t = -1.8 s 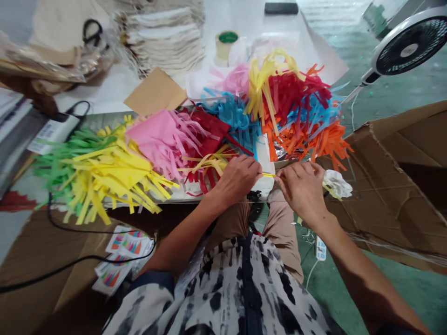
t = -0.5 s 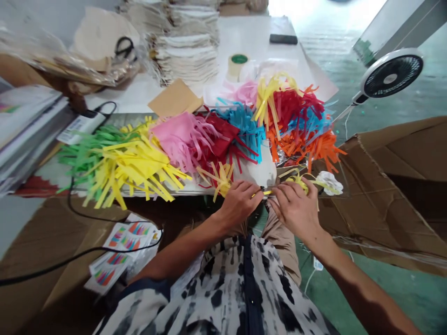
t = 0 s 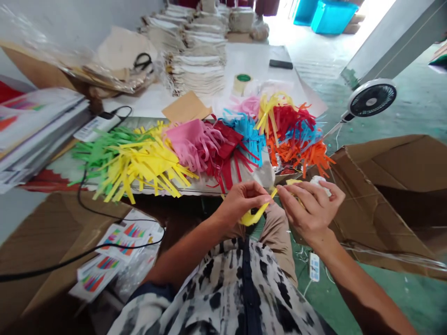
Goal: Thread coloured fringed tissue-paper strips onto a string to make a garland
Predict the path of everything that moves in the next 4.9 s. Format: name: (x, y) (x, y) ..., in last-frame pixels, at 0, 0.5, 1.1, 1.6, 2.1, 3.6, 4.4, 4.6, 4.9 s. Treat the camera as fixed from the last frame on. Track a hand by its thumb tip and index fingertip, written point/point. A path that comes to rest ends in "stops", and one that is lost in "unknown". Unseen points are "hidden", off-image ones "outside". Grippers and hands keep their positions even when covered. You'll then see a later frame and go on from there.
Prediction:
yellow fringed tissue-paper strip: (263, 207) (262, 212) (258, 196) (265, 200) (271, 198) (204, 151) (228, 169) (231, 196) (264, 198)
left hand: (275, 200)/(267, 200) (274, 184)/(269, 177) (269, 178)/(265, 177) (274, 178)/(266, 179) (275, 171)/(269, 173) (221, 146)/(225, 149) (247, 168)/(245, 172) (255, 180)/(252, 181) (270, 198)/(266, 199)
right hand: (281, 192)/(278, 192) (272, 172)/(270, 175) (273, 167)/(270, 168) (273, 165)/(271, 171) (275, 163)/(273, 170) (221, 108)/(223, 107) (248, 167)/(244, 169) (257, 183)/(253, 184) (266, 197)/(265, 201)

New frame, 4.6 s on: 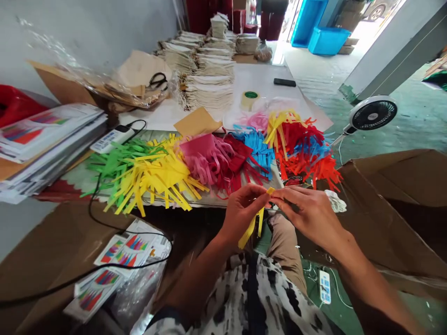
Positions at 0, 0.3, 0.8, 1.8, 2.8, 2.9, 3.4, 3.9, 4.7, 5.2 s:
yellow fringed tissue-paper strip: (257, 216) (275, 211) (275, 214) (278, 215) (273, 206) (273, 186) (283, 112) (273, 127) stops
green fringed tissue-paper strip: hidden hidden hidden hidden hidden hidden hidden hidden (121, 164) (88, 144)
left hand: (273, 197)/(268, 197) (288, 214)/(282, 215) (288, 219)/(286, 221) (290, 226)/(283, 209) (276, 215)/(278, 220) (271, 214)/(273, 214) (228, 196)/(231, 199) (108, 191)/(116, 184) (113, 167)/(111, 172) (57, 135)/(55, 134)
right hand: (274, 199)/(269, 200) (282, 213)/(281, 217) (300, 218)/(296, 216) (300, 218)/(298, 219) (286, 180)/(280, 186) (303, 147)/(293, 153) (262, 137)/(260, 130) (202, 175)/(193, 177) (178, 196)/(165, 192) (177, 196)/(166, 191)

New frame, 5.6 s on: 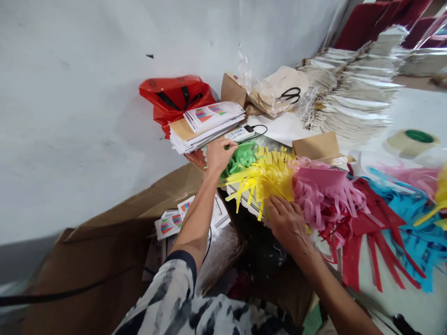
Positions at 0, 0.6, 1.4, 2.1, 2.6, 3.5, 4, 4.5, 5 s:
green fringed tissue-paper strip: (242, 154) (238, 148) (277, 146) (271, 168) (267, 158) (432, 318) outside outside outside
left hand: (236, 148)/(238, 147) (237, 134)/(234, 133) (296, 121)/(288, 123) (253, 160)/(252, 153) (222, 149)/(224, 135) (389, 288)/outside outside outside (408, 291)/(399, 271)
right hand: (274, 212)/(265, 201) (274, 213)/(266, 201) (279, 194)/(275, 192) (294, 171)/(293, 166) (322, 162)/(319, 157) outside outside outside outside

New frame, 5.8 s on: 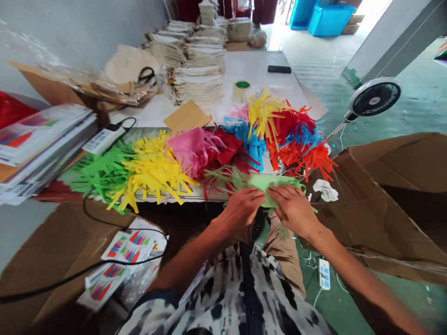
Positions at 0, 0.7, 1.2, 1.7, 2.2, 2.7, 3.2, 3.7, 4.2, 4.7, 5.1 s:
green fringed tissue-paper strip: (264, 186) (266, 184) (265, 184) (260, 183) (272, 182) (264, 182) (268, 190) (264, 187) (264, 187) (262, 188) (270, 191)
left hand: (256, 204)/(267, 197) (254, 179)/(251, 179) (254, 176)/(249, 176) (227, 162)/(230, 160) (274, 206)/(275, 188) (249, 197)/(254, 188) (267, 207)/(273, 192) (252, 185)/(249, 187) (252, 184)/(248, 183) (238, 184)/(247, 187) (265, 195)/(268, 194)
right hand: (275, 205)/(267, 191) (278, 186)/(281, 189) (276, 182)/(283, 186) (276, 182)/(283, 185) (294, 183)/(288, 171) (280, 202)/(274, 191) (278, 203)/(275, 193) (278, 191)/(280, 192) (278, 189)/(281, 188) (285, 204)/(277, 194) (279, 200)/(275, 192)

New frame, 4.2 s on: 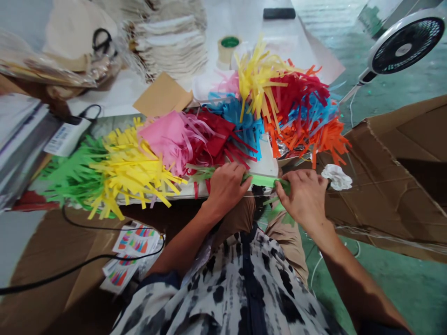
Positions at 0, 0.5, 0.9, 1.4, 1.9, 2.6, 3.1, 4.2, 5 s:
green fringed tissue-paper strip: (263, 181) (260, 182) (269, 185) (263, 190) (264, 189) (264, 188) (269, 189) (264, 187) (260, 193)
left hand: (248, 177)/(243, 176) (231, 180)/(242, 183) (263, 191)/(267, 189) (255, 197)/(255, 194) (251, 188)/(248, 189) (254, 191)/(261, 192) (257, 193)/(260, 192) (253, 186)/(247, 185) (255, 203)/(260, 199)
right hand: (278, 182)/(282, 180) (287, 199)/(278, 188) (280, 196)/(276, 186) (276, 197)/(270, 190) (278, 186)/(281, 188) (277, 197)/(269, 190) (279, 195)/(276, 190) (279, 184)/(280, 185) (270, 199)/(259, 196)

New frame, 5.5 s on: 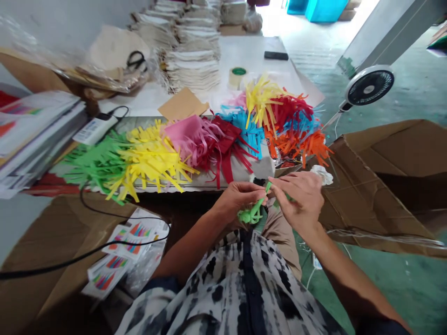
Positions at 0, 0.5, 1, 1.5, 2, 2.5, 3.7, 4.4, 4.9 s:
green fringed tissue-paper strip: (254, 208) (261, 207) (256, 207) (257, 203) (257, 196) (236, 169) (224, 168) (232, 180) (234, 181)
left hand: (268, 194)/(266, 195) (271, 183)/(266, 187) (273, 188)/(265, 189) (269, 190)/(265, 191) (272, 182)/(269, 186) (236, 135)/(236, 144) (228, 132)/(229, 139) (246, 144)/(245, 150) (249, 150)/(247, 154)
right hand: (274, 186)/(269, 181) (271, 178)/(270, 183) (271, 181)/(267, 178) (270, 181)/(268, 185) (271, 178)/(269, 181) (234, 98)/(230, 100) (229, 100)/(229, 101) (249, 134)/(250, 139) (253, 139)/(254, 144)

